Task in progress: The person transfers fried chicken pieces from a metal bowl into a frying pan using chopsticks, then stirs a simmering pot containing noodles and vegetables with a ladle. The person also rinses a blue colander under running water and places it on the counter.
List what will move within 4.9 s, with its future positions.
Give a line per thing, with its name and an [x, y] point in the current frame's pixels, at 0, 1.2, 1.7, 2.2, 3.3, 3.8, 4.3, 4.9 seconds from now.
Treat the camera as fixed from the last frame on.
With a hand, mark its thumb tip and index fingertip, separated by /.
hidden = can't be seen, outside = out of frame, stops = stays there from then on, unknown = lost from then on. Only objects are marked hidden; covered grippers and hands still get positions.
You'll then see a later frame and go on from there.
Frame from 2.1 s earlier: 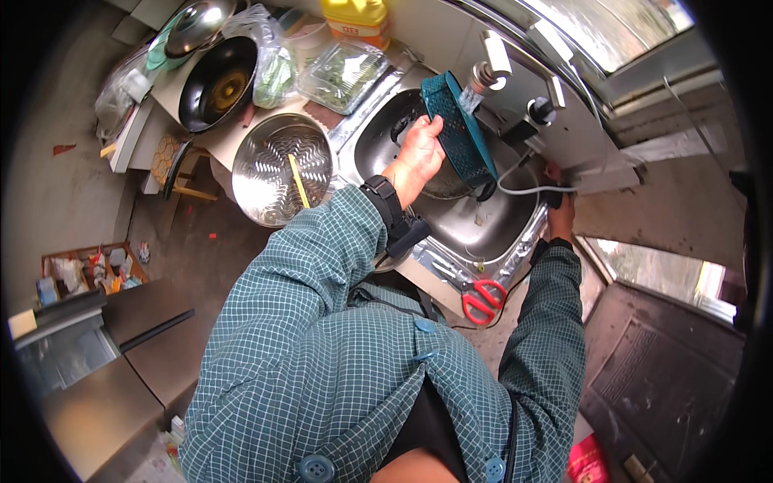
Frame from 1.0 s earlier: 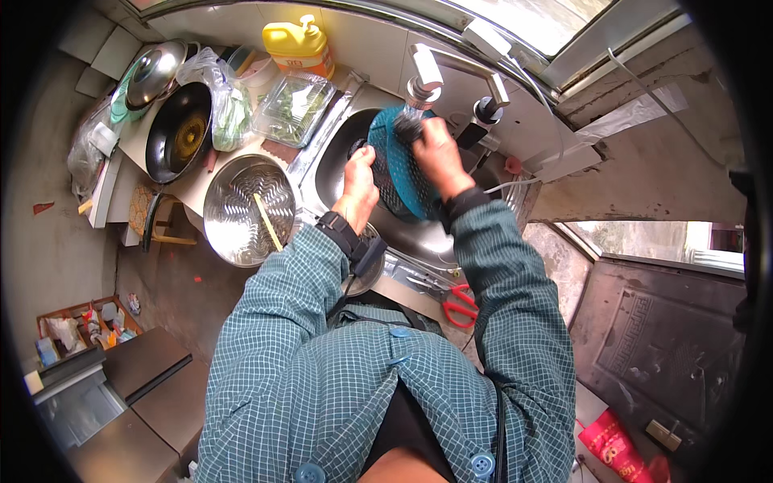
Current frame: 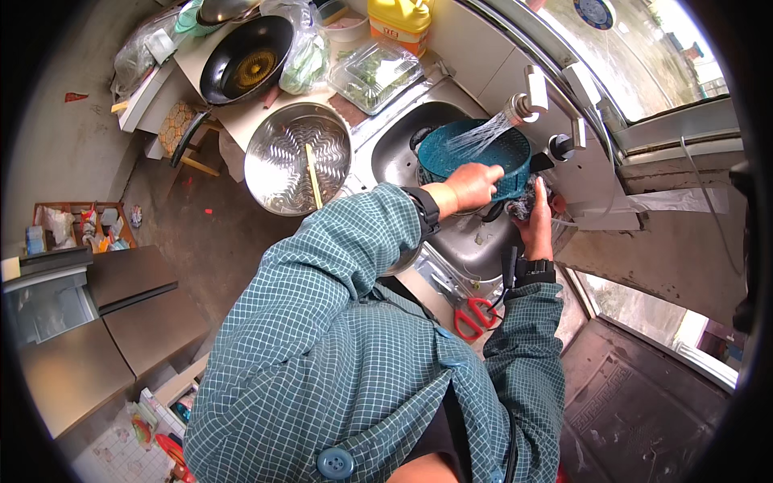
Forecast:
blue plastic colander: [475, 157] [480, 173] [467, 154] [462, 144] [449, 124] [455, 151] [479, 162] [432, 123]
steel wool scrubber: [522, 205] [514, 164] [478, 166] [454, 168] [476, 202] [551, 235] [546, 231] hidden
left hand: [492, 190]/[494, 178] [457, 156]/[442, 145] [440, 129]/[423, 124] [430, 125]/[418, 119] [441, 129]/[421, 93] [408, 116]/[419, 127] [436, 141]/[426, 131] [398, 130]/[384, 94]
right hand: [535, 179]/[523, 180] [519, 153]/[523, 161] [481, 171]/[485, 165] [457, 168]/[458, 162] [485, 210]/[483, 204] [536, 243]/[547, 233] [541, 235]/[554, 226] [535, 175]/[532, 177]

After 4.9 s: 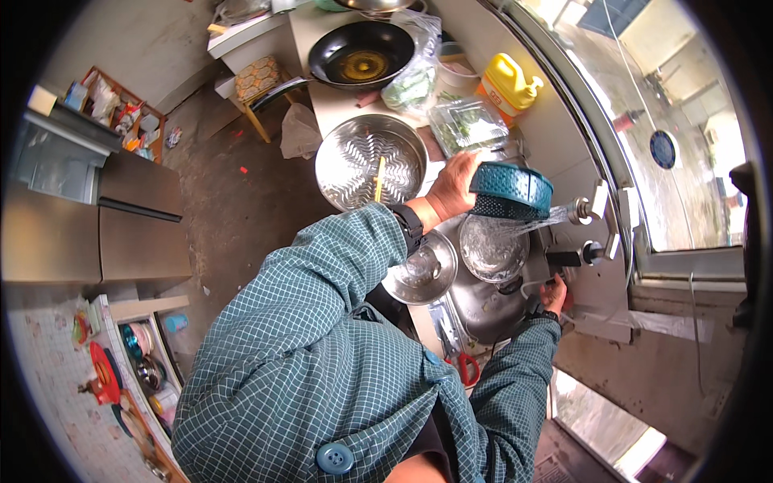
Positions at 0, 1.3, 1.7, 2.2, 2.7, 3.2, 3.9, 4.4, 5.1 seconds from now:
blue plastic colander: [511, 193] [303, 272] [175, 352] [192, 454] [167, 457] [124, 443] [118, 421] stops
stack of floral plates: hidden [133, 426] [133, 426] [133, 426] [133, 426] [133, 426] [133, 426] [135, 424] [128, 410]
left hand: [480, 185]/[487, 151] [237, 263]/[222, 266] [178, 361]/[166, 352] [221, 465]/[208, 462] [194, 479]/[193, 480] [147, 461]/[149, 458] [130, 433]/[135, 431] [143, 434]/[151, 433] [137, 424]/[139, 421]
right hand: [556, 272]/[553, 273] [476, 222]/[485, 206] [274, 200]/[272, 184] [164, 274]/[157, 273] [138, 351]/[136, 350] [133, 356]/[132, 356] [136, 374]/[136, 372] [130, 415]/[141, 416] [128, 405]/[132, 397]

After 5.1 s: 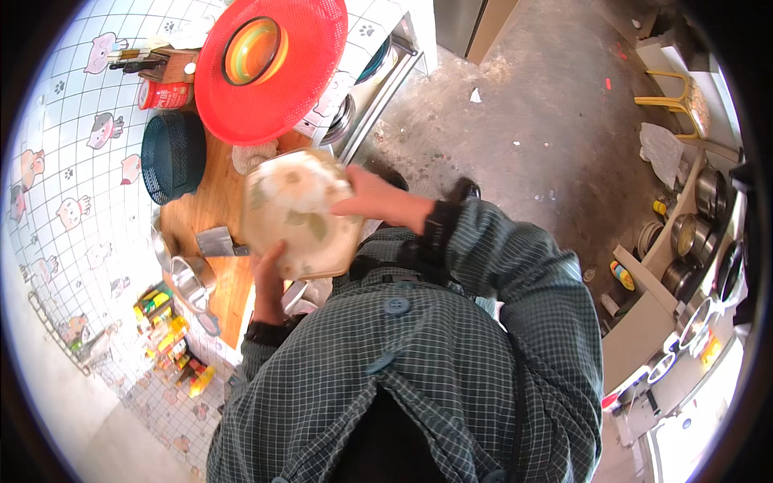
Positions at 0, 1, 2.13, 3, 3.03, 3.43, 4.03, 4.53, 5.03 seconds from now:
stack of floral plates: [302, 214] [451, 135] [402, 69] hidden hidden hidden hidden hidden hidden
orange striped bowl: [255, 51] [255, 51] [255, 51] [255, 51] [255, 51] [255, 51] [255, 51] [253, 62] [263, 209]
large red plastic sieve: [272, 66] [272, 66] [272, 66] [272, 66] [272, 66] [272, 66] [272, 66] [271, 57] [437, 5]
left hand: [281, 242]/[278, 224] [381, 101]/[397, 114] [358, 66]/[351, 59] [335, 102]/[342, 99] [335, 103]/[343, 99] [351, 104]/[364, 94] [251, 92]/[255, 95] [251, 93]/[251, 82] [259, 236]/[256, 203]
right hand: [332, 210]/[334, 182] [479, 150]/[472, 133] [419, 87]/[423, 77] [370, 61]/[382, 58] [372, 60]/[382, 58] [426, 86]/[429, 78] [442, 106]/[438, 106] [342, 62]/[340, 68] [538, 94]/[537, 78]

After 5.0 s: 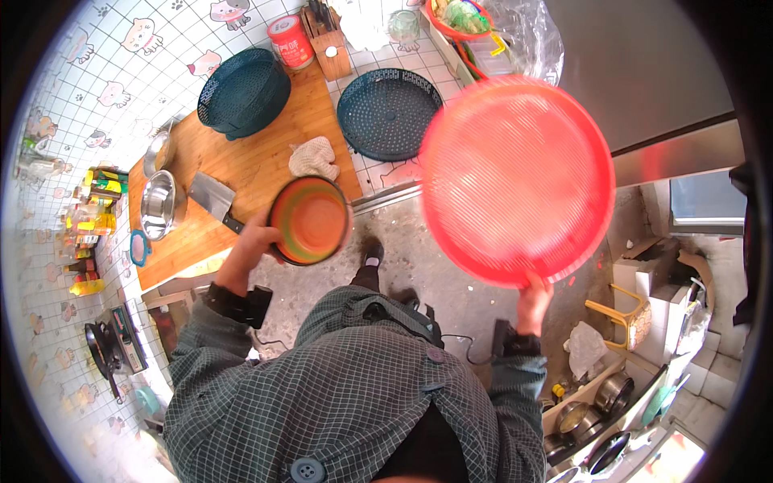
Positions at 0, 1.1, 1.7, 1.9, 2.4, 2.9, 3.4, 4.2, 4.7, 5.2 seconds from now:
orange striped bowl: [308, 220] [366, 181] hidden hidden hidden hidden hidden hidden hidden hidden
large red plastic sieve: [517, 181] [497, 339] [520, 305] [534, 273] [515, 189] [414, 127] [395, 104] hidden hidden hidden
blue plastic colander: [389, 115] [389, 115] [389, 115] [389, 115] [300, 100] [232, 90] stops
long metal ladle: hidden hidden hidden hidden hidden hidden hidden [184, 478] [176, 477] [164, 464]
left hand: [283, 235]/[294, 207] [354, 193]/[355, 189] [383, 207]/[384, 207] [408, 184]/[411, 177] [292, 154]/[291, 153] [241, 106]/[240, 97] [265, 308]/[254, 298] [262, 471]/[255, 472] outside [227, 480]/[223, 479]
right hand: [528, 271]/[533, 261] [462, 393]/[462, 386] [486, 371]/[490, 370] [500, 349]/[509, 349] [512, 282]/[510, 278] [463, 193]/[456, 190] [427, 145]/[426, 140] [190, 438]/[190, 438] [187, 471]/[187, 467] [173, 455]/[172, 451]

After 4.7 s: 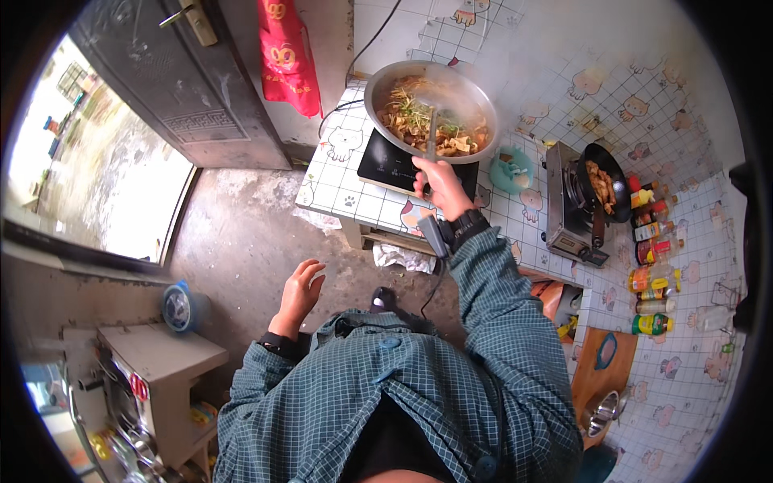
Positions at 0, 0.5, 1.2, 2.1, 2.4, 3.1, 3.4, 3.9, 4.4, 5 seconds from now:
long metal ladle: [432, 139] [464, 133] [439, 131] [475, 133] [464, 119] [453, 137] [456, 144] [469, 119] [474, 135] [431, 115]
wide steel pot of noodles and vegetables: [431, 112] [431, 112] [431, 112] [431, 112] [433, 112] [436, 114] [424, 112] [412, 109] stops
left hand: [323, 277]/[323, 266] [346, 210]/[351, 202] [353, 186]/[360, 179] [364, 149]/[367, 146] [381, 123]/[382, 125] [391, 126]/[386, 123] [387, 141]/[380, 136] [384, 146]/[376, 141] [367, 127]/[361, 116] [368, 126]/[363, 115]
right hand: [418, 161]/[421, 169] [468, 186]/[472, 193] [441, 169]/[447, 180] [537, 166]/[541, 165] [532, 133]/[539, 137] [498, 167]/[510, 174] [497, 179]/[507, 184] [522, 144]/[529, 139] [518, 171]/[519, 170] [455, 151]/[460, 152]

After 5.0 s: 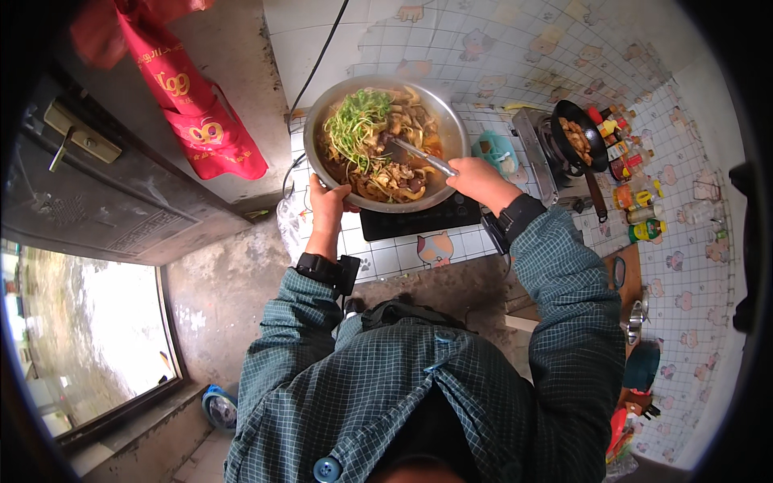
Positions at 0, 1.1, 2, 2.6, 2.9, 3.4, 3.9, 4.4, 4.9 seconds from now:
long metal ladle: [419, 153] [426, 147] [441, 190] [433, 161] [430, 149] [426, 148] [475, 173] [481, 174] [482, 176]
left hand: [347, 185]/[333, 173] [348, 183]/[332, 166] [352, 188]/[336, 173] [352, 188]/[339, 173] [352, 188]/[337, 174] [351, 188]/[338, 173] [350, 188]/[335, 172] [362, 196]/[352, 190] [356, 191]/[344, 191]
right hand: [455, 182]/[457, 179] [481, 193]/[484, 185] [488, 241]/[488, 233] [465, 203]/[464, 198] [465, 198]/[466, 190] [453, 188]/[452, 181] [489, 209]/[488, 211] [496, 222]/[494, 218] [497, 225]/[495, 222]

